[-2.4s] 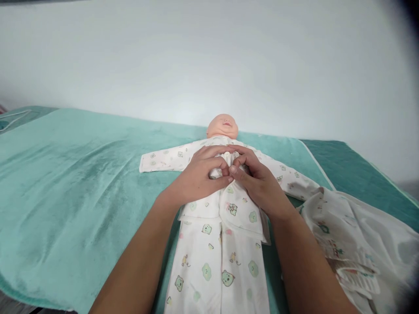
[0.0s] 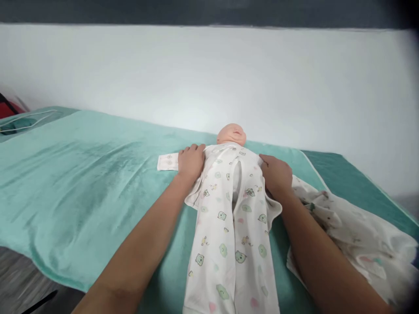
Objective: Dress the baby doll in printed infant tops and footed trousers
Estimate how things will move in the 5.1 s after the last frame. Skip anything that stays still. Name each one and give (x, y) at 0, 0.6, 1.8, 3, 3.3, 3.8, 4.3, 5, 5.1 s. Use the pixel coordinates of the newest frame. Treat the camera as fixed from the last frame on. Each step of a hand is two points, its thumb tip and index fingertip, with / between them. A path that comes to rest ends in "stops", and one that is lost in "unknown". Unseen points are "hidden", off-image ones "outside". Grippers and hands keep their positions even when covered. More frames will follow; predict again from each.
baby doll with white cloth body: (232, 166) (229, 166) (244, 170) (230, 168) (222, 165) (216, 156) (213, 156) (221, 163) (221, 163)
printed infant top: (203, 185) (193, 178) (201, 183) (271, 193) (275, 196) (271, 193) (275, 197) (267, 194) (266, 194)
left hand: (200, 151)/(203, 147) (191, 150)/(191, 147) (193, 157)/(194, 143) (261, 161)/(262, 161) (270, 176)/(269, 175) (256, 161)/(262, 156) (254, 159)/(259, 155) (241, 154)/(237, 147) (231, 154)/(227, 145)
right hand: (267, 162)/(259, 157) (205, 154)/(202, 152) (209, 153)/(208, 146) (277, 169)/(278, 165) (284, 171)/(280, 165) (288, 174)/(285, 166) (288, 167)/(282, 164) (283, 169)/(274, 163) (282, 171)/(272, 163)

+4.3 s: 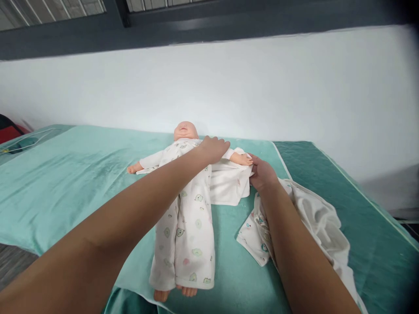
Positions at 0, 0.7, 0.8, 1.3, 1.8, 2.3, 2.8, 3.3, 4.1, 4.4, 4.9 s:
printed infant top: (229, 183) (226, 181) (225, 181) (213, 183) stops
printed infant trousers: (185, 218) (185, 218) (185, 218) (176, 208) (176, 210) (176, 215) (179, 223) (178, 225) (180, 224) (180, 224) (177, 222)
left hand: (217, 153)/(223, 149) (196, 149)/(196, 145) (188, 150)/(188, 144) (175, 153)/(175, 147) (178, 158)/(174, 158) (175, 159)/(173, 161) (172, 167)/(167, 176) (170, 168)/(166, 177) (169, 167)/(163, 178) (168, 168)/(160, 180) (165, 164)/(158, 176)
right hand: (245, 157)/(242, 155) (244, 160)/(238, 155) (243, 161)/(237, 155) (196, 154)/(198, 147) (185, 159)/(197, 154) (193, 159)/(202, 164) (202, 165)/(216, 175) (203, 170)/(219, 181) (202, 185)/(209, 185) (198, 192)/(208, 189) (201, 176)/(213, 185)

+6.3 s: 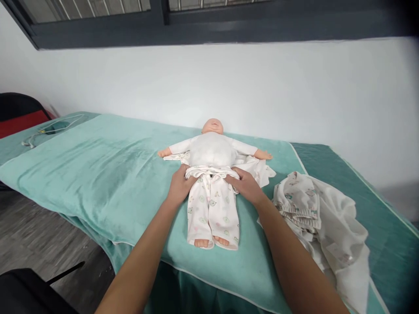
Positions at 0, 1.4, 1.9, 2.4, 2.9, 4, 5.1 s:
printed infant trousers: (213, 205) (210, 195) (208, 203) (209, 205) (210, 206) (209, 207) (190, 266)
left hand: (198, 174)/(191, 174) (188, 173)/(189, 171) (190, 187)/(189, 189) (197, 199)/(192, 192) (201, 228)/(192, 185) (204, 223)/(199, 192) (158, 265)/(178, 240)
right hand: (224, 176)/(229, 180) (225, 173)/(228, 174) (220, 191)/(224, 185) (219, 196)/(233, 198) (221, 196)/(226, 187) (211, 226)/(222, 211) (224, 233)/(231, 232)

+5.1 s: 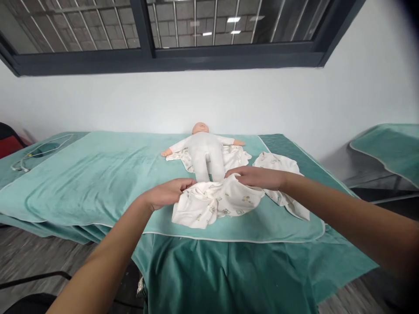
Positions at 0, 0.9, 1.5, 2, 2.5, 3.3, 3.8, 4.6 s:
baby doll with white cloth body: (206, 148) (206, 148) (206, 148) (206, 148) (206, 148) (207, 149) (190, 139) (150, 139)
printed infant trousers: (215, 201) (215, 197) (217, 186) (194, 168) (187, 171) (173, 176) stops
left hand: (197, 204)/(203, 194) (209, 178)/(201, 172) (190, 138)/(175, 144) (206, 123)/(199, 98) (186, 147)/(183, 144) unknown
right hand: (229, 180)/(232, 183) (217, 165)/(231, 150) (280, 71)/(269, 122) (197, 112)/(204, 109) unknown

